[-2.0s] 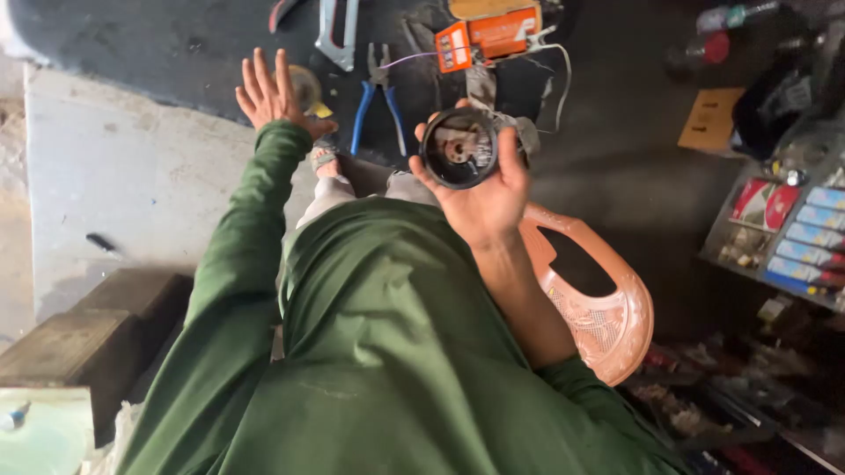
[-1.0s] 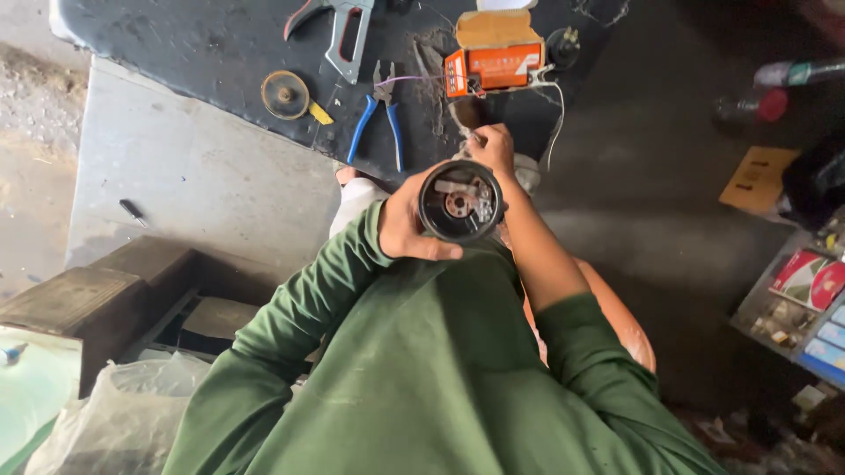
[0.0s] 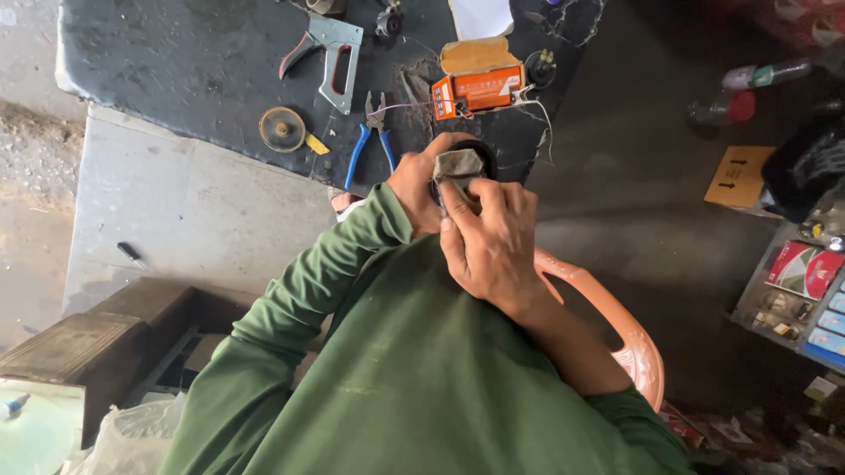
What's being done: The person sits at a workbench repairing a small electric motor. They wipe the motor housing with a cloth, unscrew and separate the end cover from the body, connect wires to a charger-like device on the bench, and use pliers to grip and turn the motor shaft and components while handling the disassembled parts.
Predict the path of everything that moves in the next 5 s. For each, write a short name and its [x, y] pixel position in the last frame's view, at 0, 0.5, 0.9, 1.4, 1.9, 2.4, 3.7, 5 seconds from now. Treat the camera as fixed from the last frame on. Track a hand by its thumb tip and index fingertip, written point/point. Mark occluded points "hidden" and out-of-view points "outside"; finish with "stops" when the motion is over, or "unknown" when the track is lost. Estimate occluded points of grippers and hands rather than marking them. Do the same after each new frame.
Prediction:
black round motor housing: [469, 165] [452, 196] [450, 215] [455, 221] [474, 217] [462, 218] [389, 237] [357, 214]
dirty beige cloth rag: [457, 165] [481, 167] [438, 163] [466, 148] [525, 202] [393, 151] [317, 166] [441, 245]
left hand: [471, 204]/[472, 142] [471, 235]/[473, 161] [467, 251]/[478, 188] [473, 266]/[489, 211] [477, 271]/[495, 184] [473, 263]/[484, 180] [395, 275]/[400, 207] [387, 256]/[357, 175]
right hand: [445, 222]/[442, 181] [478, 201]/[475, 192] [453, 194]/[459, 187] [470, 207]/[462, 195] [551, 223]/[553, 216] [478, 214]/[476, 214] [389, 242]/[385, 235] [479, 217]/[468, 213]

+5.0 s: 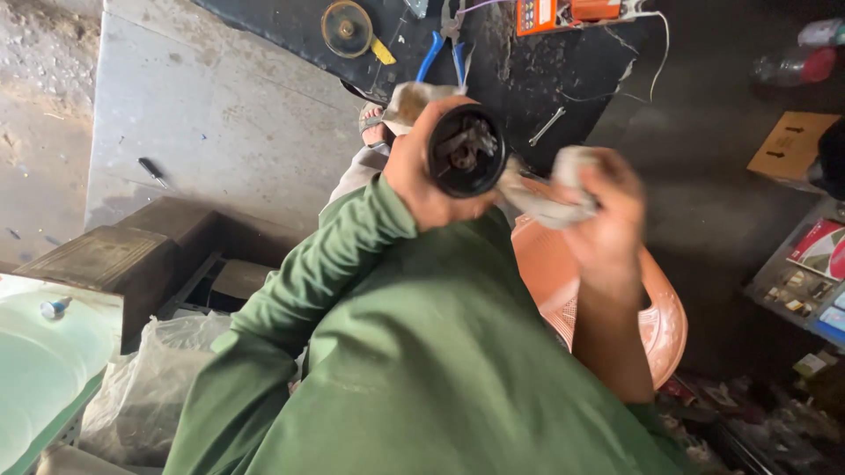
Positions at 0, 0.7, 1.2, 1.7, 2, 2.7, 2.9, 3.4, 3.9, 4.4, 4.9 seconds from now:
black round motor housing: [466, 150] [522, 248] [526, 194] [518, 179] [508, 160] [475, 167] [476, 154] [476, 116] [494, 222] [492, 253] [514, 312]
dirty beige cloth rag: [541, 195] [545, 167] [625, 181] [568, 195] [410, 136] [407, 138] [398, 139] [499, 165] [494, 104] [473, 115] [473, 115]
left hand: [491, 201]/[473, 105] [500, 341]/[563, 205] [529, 258]/[554, 139] [534, 209]/[547, 129] [512, 187]/[524, 112] [461, 159]/[471, 112] [462, 149]/[479, 96] [471, 173]/[483, 83] [474, 314]/[537, 172] [475, 351]/[538, 209] [478, 417]/[576, 273]
right hand: [592, 167]/[579, 162] [701, 173]/[693, 164] [567, 212]/[584, 211] [530, 177]/[551, 170] [516, 166]/[518, 152] [480, 160]/[475, 159] [479, 159]/[467, 147] [522, 143]/[524, 138] [583, 96]/[626, 75] [524, 137]/[549, 117] [496, 172]/[508, 158]

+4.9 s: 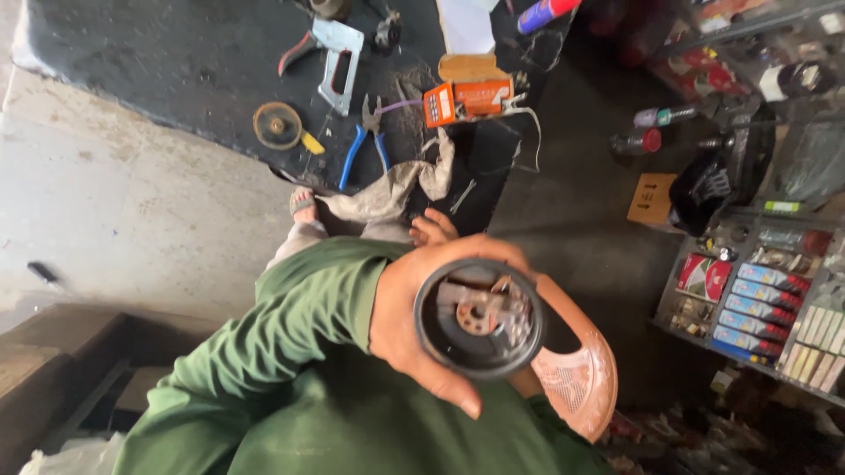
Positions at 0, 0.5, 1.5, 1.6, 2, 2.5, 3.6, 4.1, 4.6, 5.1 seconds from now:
black round motor housing: [478, 318] [477, 241] [447, 227] [448, 227] [467, 224] [560, 223] [662, 275] [655, 284] [596, 269] [590, 266]
round metal end cover: [277, 125] [277, 125] [283, 141] [283, 141] [351, 179] [494, 214] [628, 254] [610, 265] [657, 275] [654, 268]
left hand: [464, 414]/[517, 279] [489, 298]/[496, 200] [287, 162]/[252, 130] [284, 160]/[256, 136] [339, 192]/[334, 168] [442, 219]/[467, 196] [560, 234]/[565, 228] [545, 232]/[557, 233] [591, 259]/[580, 234] [571, 238]/[577, 234]
right hand: [422, 236]/[430, 224] [463, 214]/[432, 205] [492, 223]/[444, 191] [492, 224]/[445, 192] [509, 213]/[458, 193] [608, 220]/[562, 200] [720, 269]/[650, 249] [720, 285]/[639, 253] [567, 300]/[619, 253] [565, 299]/[615, 251]

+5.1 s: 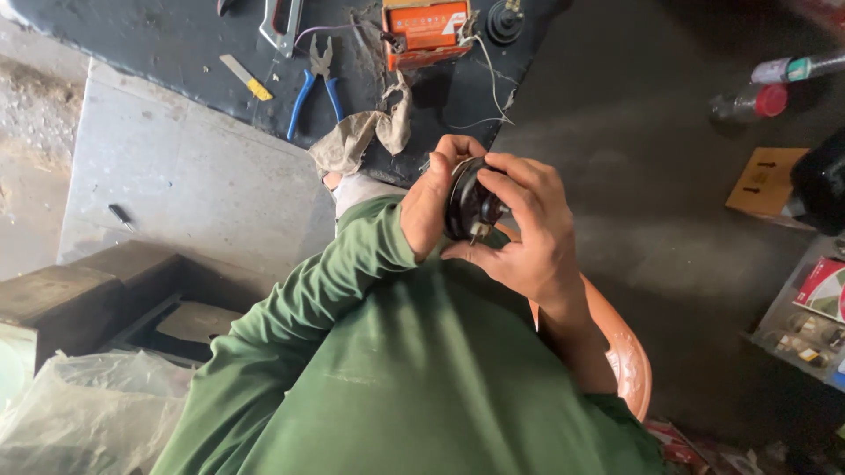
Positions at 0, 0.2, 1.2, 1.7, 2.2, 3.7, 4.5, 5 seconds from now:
black round motor housing: [473, 201] [467, 200] [284, 190] [179, 168] [225, 139] [438, 105] stops
dirty beige cloth rag: [359, 136] [359, 136] [361, 134] [321, 154] [316, 15] hidden hidden hidden
purple wire lead: [323, 28] [323, 28] [323, 28] [323, 28] [323, 28] [365, 36] [402, 58] [405, 71]
white wire lead: [492, 75] [492, 75] [492, 75] [492, 75] hidden [520, 91] [538, 86] [535, 90]
left hand: [430, 155]/[485, 157] [441, 153]/[479, 155] [287, 207]/[304, 146] [194, 187]/[203, 126] [235, 162]/[255, 112] [398, 114]/[392, 87] [408, 109]/[405, 109] [413, 119]/[410, 121]
right hand: [442, 246]/[486, 174] [428, 233]/[472, 174] [389, 160]/[402, 143] [340, 143]/[345, 133] [430, 7]/outside [485, 121]/[487, 112] [470, 95]/[470, 91] [459, 100]/[459, 98]

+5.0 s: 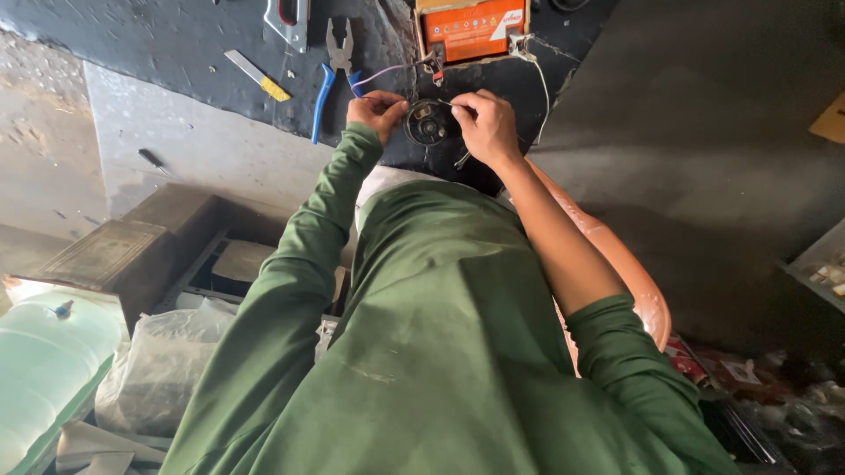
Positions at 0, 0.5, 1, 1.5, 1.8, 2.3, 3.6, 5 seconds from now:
right hand: [453, 108]/[454, 102] [446, 112]/[447, 107] [445, 111]/[445, 109] [450, 103]/[450, 101] [452, 106]/[452, 104] [429, 141]/[440, 103] [438, 117]/[439, 101] [450, 92]/[452, 90]

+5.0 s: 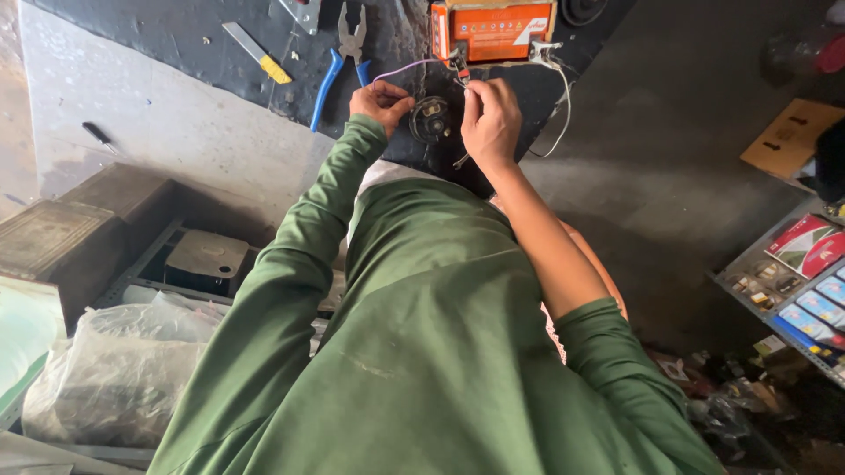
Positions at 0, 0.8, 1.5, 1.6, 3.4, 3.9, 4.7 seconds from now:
purple wire lead: [404, 67] [407, 68] [409, 67] [409, 66] [408, 65] [408, 63] [392, 49]
left hand: [411, 101]/[405, 97] [414, 100]/[408, 97] [415, 100]/[409, 96] [416, 101]/[409, 97] [415, 98]/[409, 95] [415, 98]/[410, 95] [374, 80]/[365, 77]
right hand: [467, 90]/[470, 88] [450, 101]/[451, 99] [452, 101]/[452, 101] [453, 101]/[453, 101] [455, 102]/[455, 102] [455, 102]/[456, 103] [428, 144]/[448, 98]

